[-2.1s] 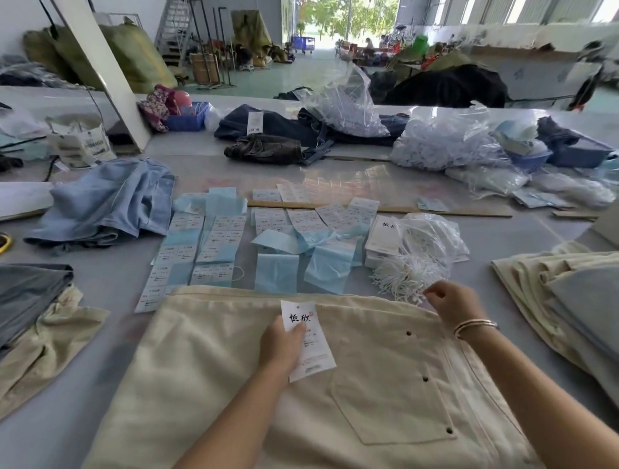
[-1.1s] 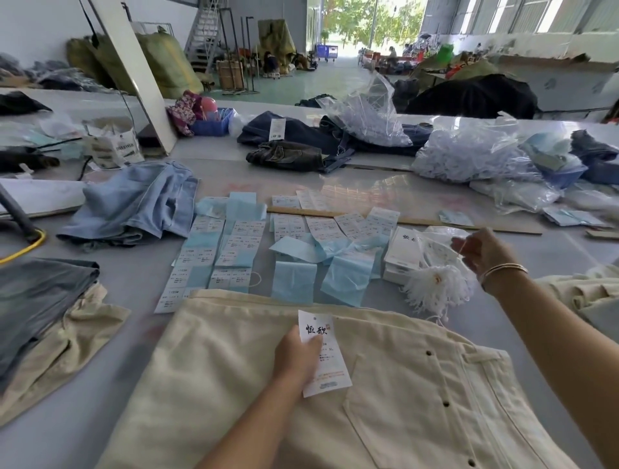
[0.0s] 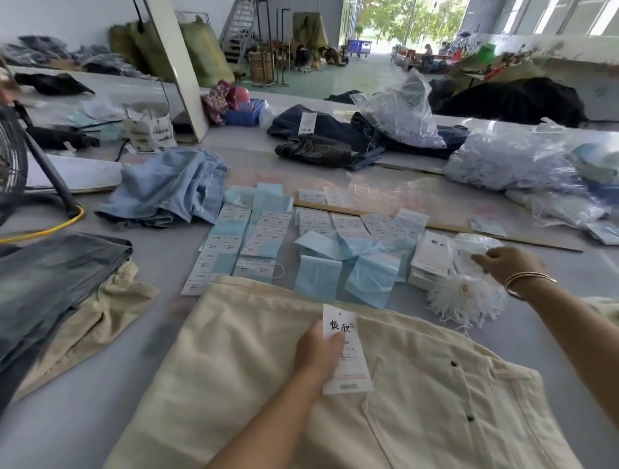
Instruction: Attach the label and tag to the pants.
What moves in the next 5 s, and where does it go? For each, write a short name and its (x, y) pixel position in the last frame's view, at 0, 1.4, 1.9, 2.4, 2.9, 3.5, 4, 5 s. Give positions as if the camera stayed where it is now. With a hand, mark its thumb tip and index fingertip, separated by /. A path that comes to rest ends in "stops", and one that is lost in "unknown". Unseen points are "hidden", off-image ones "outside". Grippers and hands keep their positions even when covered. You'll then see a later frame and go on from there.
white paper hang tag: (345, 350) (333, 376) (341, 376) (334, 398) (411, 366) (476, 404) (464, 413) (482, 429)
white tag string: (469, 257) (357, 354) (355, 355) (360, 360) (481, 370) (513, 387) (521, 379) (536, 379)
left hand: (340, 333)/(339, 332) (345, 348)/(339, 341) (349, 356)/(349, 357) (349, 341)/(350, 352) (480, 364)/(482, 372) (515, 376)/(499, 367) (518, 375)/(511, 375) (516, 352)/(522, 352)
right hand: (471, 251)/(479, 269) (357, 358)/(355, 361) (358, 359)/(357, 365) (388, 372)/(380, 356) (475, 373)/(479, 374) (516, 395)/(514, 405) (513, 385)/(514, 381) (561, 400)/(549, 385)

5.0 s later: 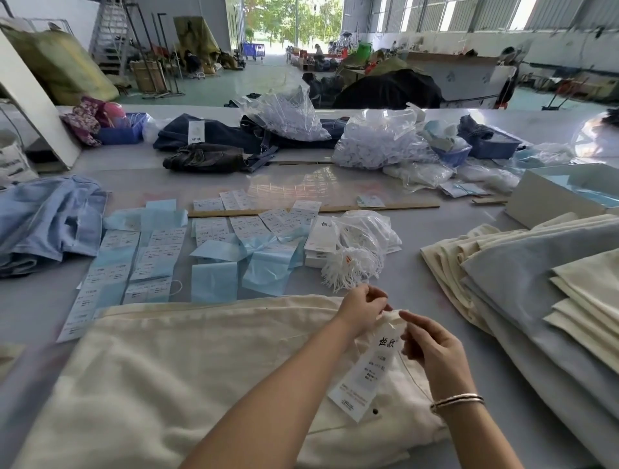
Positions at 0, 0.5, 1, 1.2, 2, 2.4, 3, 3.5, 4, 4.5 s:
white paper hang tag: (368, 369) (376, 381) (349, 364) (347, 367) (349, 374) (345, 371) (347, 379) (348, 382) (350, 382) (350, 365)
white tag string: (395, 315) (389, 308) (357, 310) (349, 314) (371, 322) (355, 325) (362, 325) (361, 327) (361, 327) (366, 317)
left hand: (383, 299)/(386, 297) (379, 306)/(379, 297) (353, 322)/(352, 317) (337, 312)/(338, 305) (349, 322)/(351, 315) (346, 316)/(346, 312) (355, 326)/(356, 313) (355, 329)/(358, 314) (354, 327)/(358, 314) (339, 326)/(338, 312)
right hand: (408, 325)/(398, 317) (405, 316)/(395, 300) (370, 310)/(370, 301) (361, 318)/(362, 321) (390, 326)/(385, 320) (361, 336)/(360, 330) (365, 324)/(361, 325) (364, 327)/(360, 329) (363, 327)/(360, 328) (379, 323)/(376, 322)

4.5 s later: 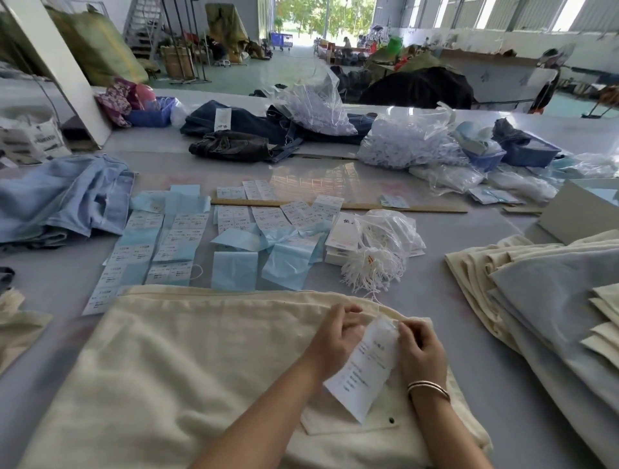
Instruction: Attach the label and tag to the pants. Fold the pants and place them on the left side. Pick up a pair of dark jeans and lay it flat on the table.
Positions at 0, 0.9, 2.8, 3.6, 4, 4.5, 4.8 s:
cream pants: (259, 379) (217, 442) hidden hidden hidden (475, 321) (475, 321)
white paper hang tag: (366, 367) (330, 371) hidden hidden hidden hidden hidden
dark jeans with leopard pocket: hidden outside outside (228, 222) (266, 347) (265, 348) (262, 351)
left hand: (359, 327)/(358, 313) (145, 323)/(146, 305) outside (101, 169)/(127, 166) (183, 416)/(201, 413) (237, 353)/(239, 319) (235, 364)/(230, 326)
right hand: (399, 327)/(397, 327) (135, 336)/(104, 276) (167, 287)/(157, 248) (250, 134)/(222, 136) (209, 263)/(196, 245) (360, 304)/(356, 295) (367, 330)/(377, 346)

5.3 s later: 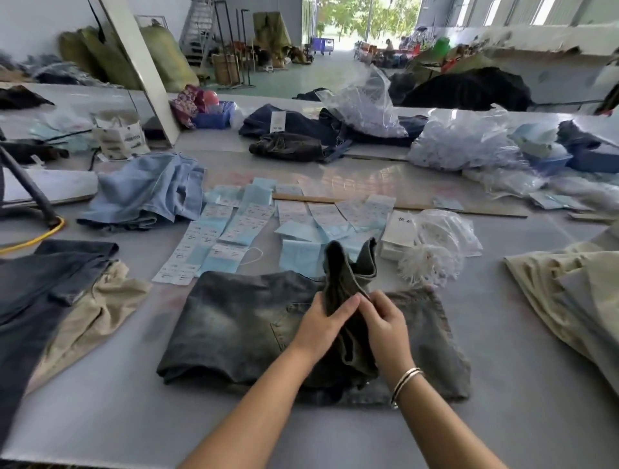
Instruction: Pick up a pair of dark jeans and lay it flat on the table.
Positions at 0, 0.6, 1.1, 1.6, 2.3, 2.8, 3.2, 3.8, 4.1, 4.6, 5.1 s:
dark jeans with leopard pocket: (314, 334) (313, 335) (306, 342) (305, 343) (301, 344) (301, 346) stops
left hand: (360, 296)/(350, 295) (350, 318)/(354, 302) (340, 297)/(332, 259) (349, 260)/(347, 280) (369, 310)/(336, 287) (339, 328)/(337, 297) (377, 305)/(347, 289) (360, 281)/(350, 283) (347, 301)/(340, 294) (359, 321)/(341, 292) (356, 321)/(344, 293)
right hand: (355, 297)/(359, 312) (343, 314)/(366, 297) (388, 316)/(418, 272) (399, 284)/(398, 307) (367, 320)/(373, 303) (381, 292)/(386, 303) (368, 297)/(369, 306) (380, 313)/(370, 314) (366, 320)/(362, 322) (375, 315)/(365, 315) (374, 322)/(366, 324)

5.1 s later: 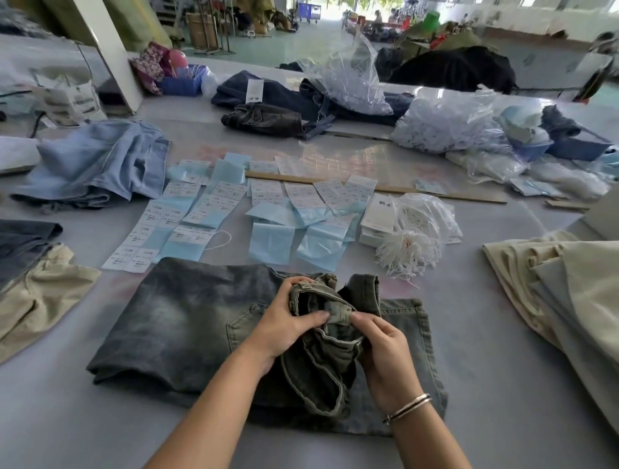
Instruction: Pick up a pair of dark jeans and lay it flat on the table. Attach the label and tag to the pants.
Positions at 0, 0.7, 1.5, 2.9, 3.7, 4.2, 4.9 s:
white paper hang tag: (380, 213) (380, 213) (377, 204) (307, 206) (289, 277) (288, 281) (289, 284)
blue-backed sticker label strip: (305, 203) (305, 203) (305, 203) (305, 203) (301, 204) (291, 194) (297, 214)
left hand: (328, 315)/(316, 284) (347, 329)/(330, 286) (350, 329)/(332, 286) (310, 203)/(321, 220) (288, 271)/(294, 269) (289, 269)/(294, 269) (291, 270)/(287, 273)
right hand: (347, 317)/(340, 318) (409, 239)/(402, 235) (384, 215)/(384, 220) (323, 236)/(315, 232) (305, 223)/(303, 207) (310, 191)/(315, 190) (300, 238)/(302, 241)

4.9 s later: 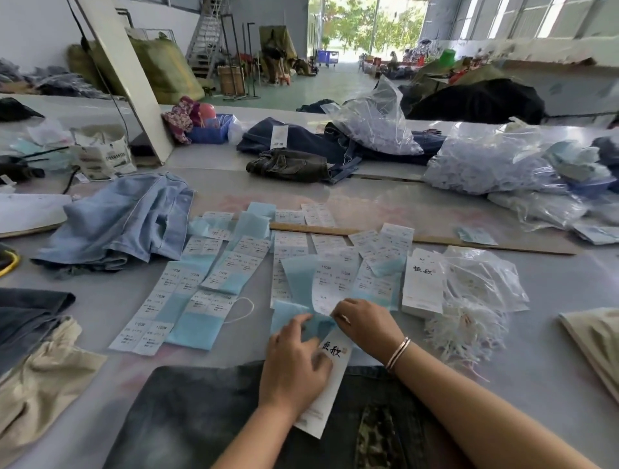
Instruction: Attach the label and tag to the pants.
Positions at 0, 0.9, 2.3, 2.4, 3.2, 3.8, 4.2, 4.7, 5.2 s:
white paper hang tag: (324, 382) (320, 380) (319, 400) (321, 400) (329, 404) (332, 406) (471, 387) (477, 374) (371, 419)
blue-backed sticker label strip: (329, 280) (327, 287) (326, 264) stops
white tag string: hidden hidden hidden hidden (497, 311) (495, 295) (484, 294) (503, 272) (418, 303)
left hand: (325, 356)/(319, 357) (323, 343)/(329, 334) (305, 382)/(321, 376) (328, 384)/(331, 382) (331, 380)/(334, 379) (333, 381)/(336, 378) (483, 368)/(472, 366) (468, 361)/(464, 357) (378, 358)/(400, 353)
right hand: (333, 311)/(335, 312) (324, 332)/(325, 331) (327, 426)/(323, 409) (325, 434)/(322, 422) (500, 317)/(496, 308) (502, 301)/(495, 292) (488, 294)/(473, 286) (520, 257)/(519, 235) (419, 305)/(413, 297)

